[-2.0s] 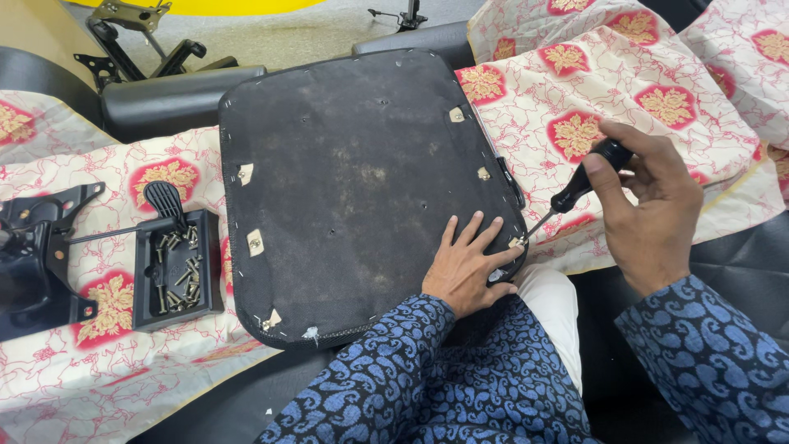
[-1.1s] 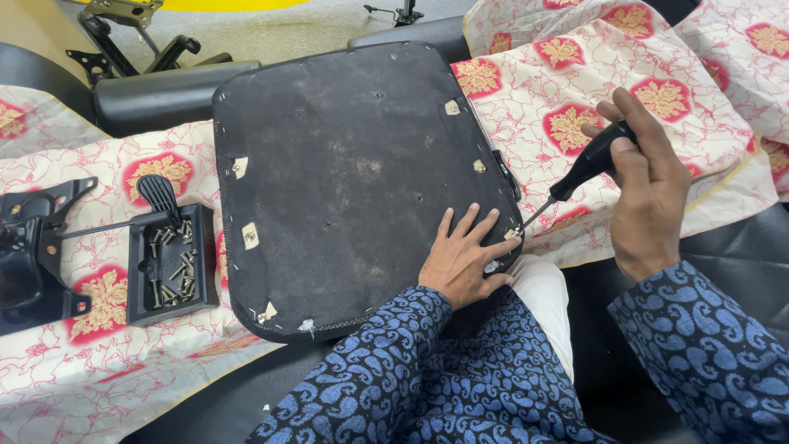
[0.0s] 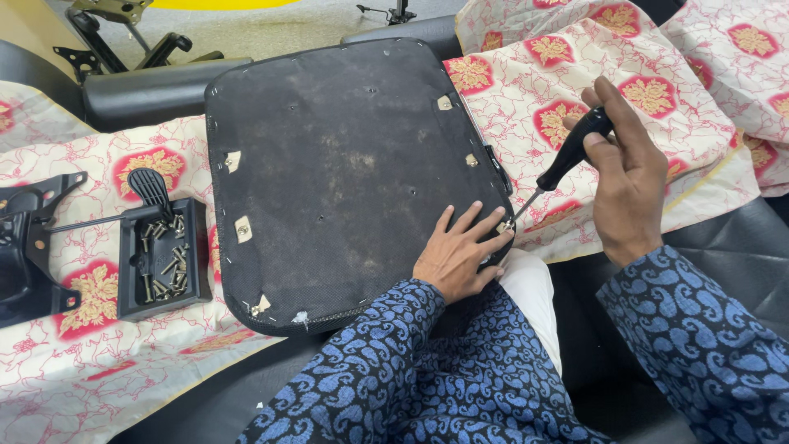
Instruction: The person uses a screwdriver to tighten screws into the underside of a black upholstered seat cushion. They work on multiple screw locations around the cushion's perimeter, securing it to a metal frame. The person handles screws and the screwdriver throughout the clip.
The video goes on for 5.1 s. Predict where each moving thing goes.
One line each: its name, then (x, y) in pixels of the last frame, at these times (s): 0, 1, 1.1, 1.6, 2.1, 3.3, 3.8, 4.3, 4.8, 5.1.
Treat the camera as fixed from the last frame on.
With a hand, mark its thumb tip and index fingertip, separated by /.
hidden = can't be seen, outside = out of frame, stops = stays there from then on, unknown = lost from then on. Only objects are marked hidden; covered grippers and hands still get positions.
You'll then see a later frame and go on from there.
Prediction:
left hand: (498, 274)/(511, 232) (483, 287)/(512, 227) (483, 288)/(512, 226) (486, 276)/(513, 223) stops
right hand: (597, 146)/(601, 93) (575, 135)/(582, 97) (575, 137)/(585, 88) (595, 140)/(601, 90) (592, 137)/(594, 95) (587, 138)/(592, 92) (580, 136)/(584, 86) (582, 146)/(587, 100) (591, 133)/(584, 101) (581, 139)/(586, 102)

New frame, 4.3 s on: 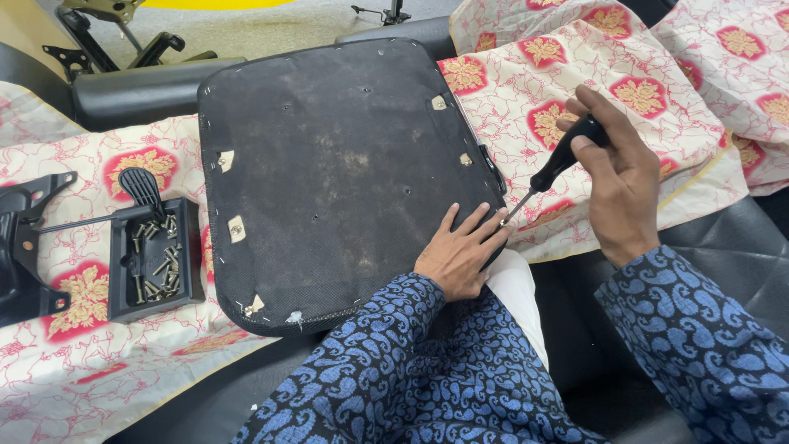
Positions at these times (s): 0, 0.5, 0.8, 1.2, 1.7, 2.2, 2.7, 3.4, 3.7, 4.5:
right hand: (579, 146)/(584, 99) (587, 133)/(580, 101) (577, 138)/(583, 102) (594, 146)/(599, 95) (581, 133)/(582, 102) (577, 136)/(578, 114) (554, 145)/(571, 126) (578, 129)/(577, 115) (589, 141)/(587, 104) (563, 136)/(575, 123)

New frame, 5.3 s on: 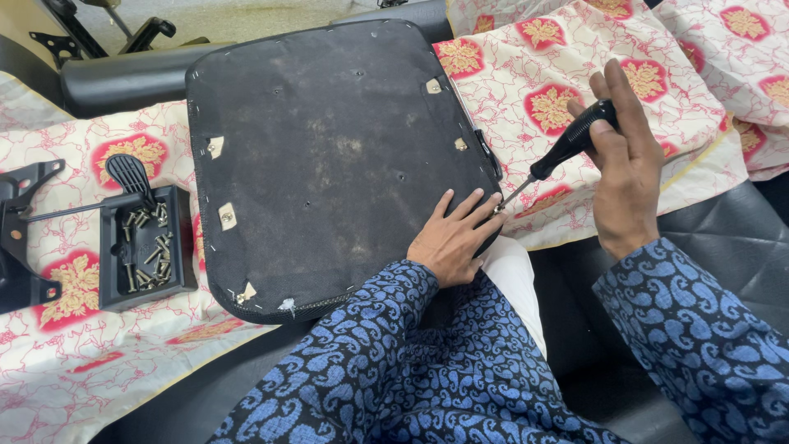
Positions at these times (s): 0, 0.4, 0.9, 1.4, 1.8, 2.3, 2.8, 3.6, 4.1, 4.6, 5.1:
right hand: (604, 129)/(615, 71) (566, 123)/(583, 100) (570, 119)/(579, 104) (560, 119)/(568, 95) (574, 121)/(581, 80) (587, 120)/(590, 79) (588, 124)/(596, 80) (566, 121)/(571, 97) (557, 125)/(573, 104) (565, 124)/(578, 98) (572, 122)/(580, 97)

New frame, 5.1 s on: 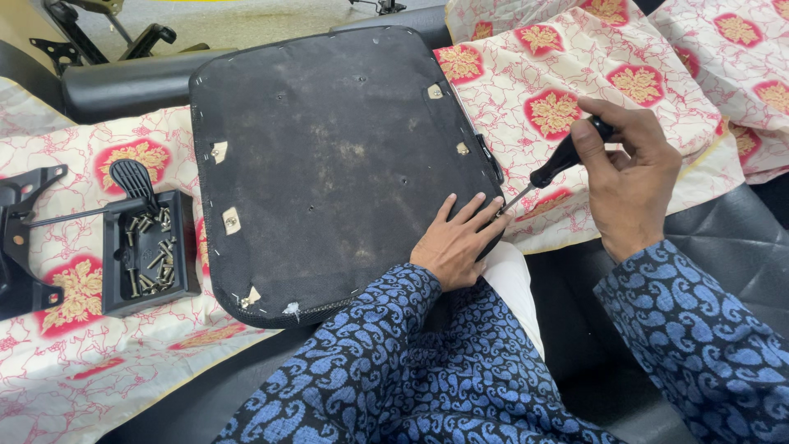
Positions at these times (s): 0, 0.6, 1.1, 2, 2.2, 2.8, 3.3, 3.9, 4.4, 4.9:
right hand: (576, 124)/(584, 100) (572, 125)/(582, 109) (568, 128)/(584, 103) (604, 132)/(614, 88) (577, 127)/(590, 108) (572, 123)/(584, 107) (570, 127)/(578, 108) (590, 130)/(584, 90) (600, 131)/(611, 85) (589, 131)/(602, 91)

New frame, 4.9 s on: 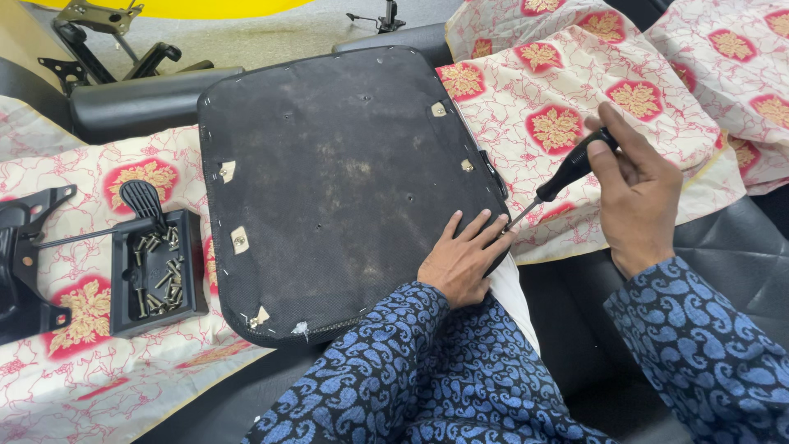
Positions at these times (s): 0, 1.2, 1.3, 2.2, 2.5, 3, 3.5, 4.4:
right hand: (592, 149)/(604, 111) (576, 147)/(588, 126) (599, 158)/(601, 121) (575, 138)/(574, 113) (558, 156)/(568, 124) (573, 161)/(581, 131) (579, 167)/(587, 133) (581, 157)/(588, 119)

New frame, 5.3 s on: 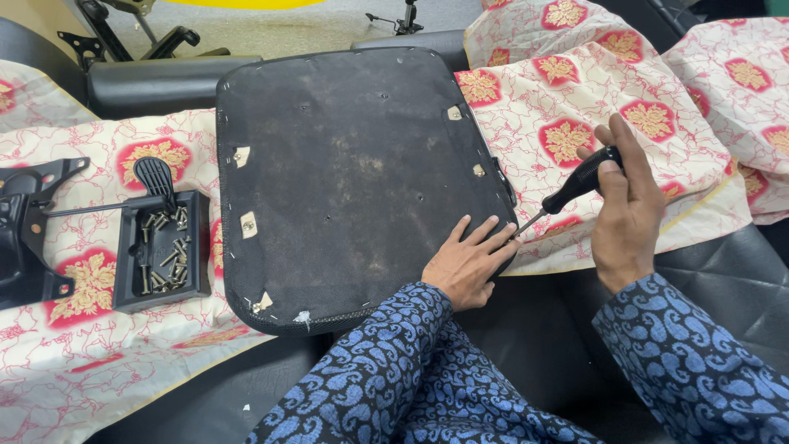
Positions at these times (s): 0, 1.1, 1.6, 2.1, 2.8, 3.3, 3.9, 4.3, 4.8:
right hand: (606, 166)/(617, 128) (567, 155)/(587, 127) (583, 165)/(601, 141) (575, 168)/(586, 144) (568, 171)/(583, 141) (596, 163)/(609, 134) (566, 174)/(581, 145) (565, 179)/(583, 144) (587, 168)/(599, 136)

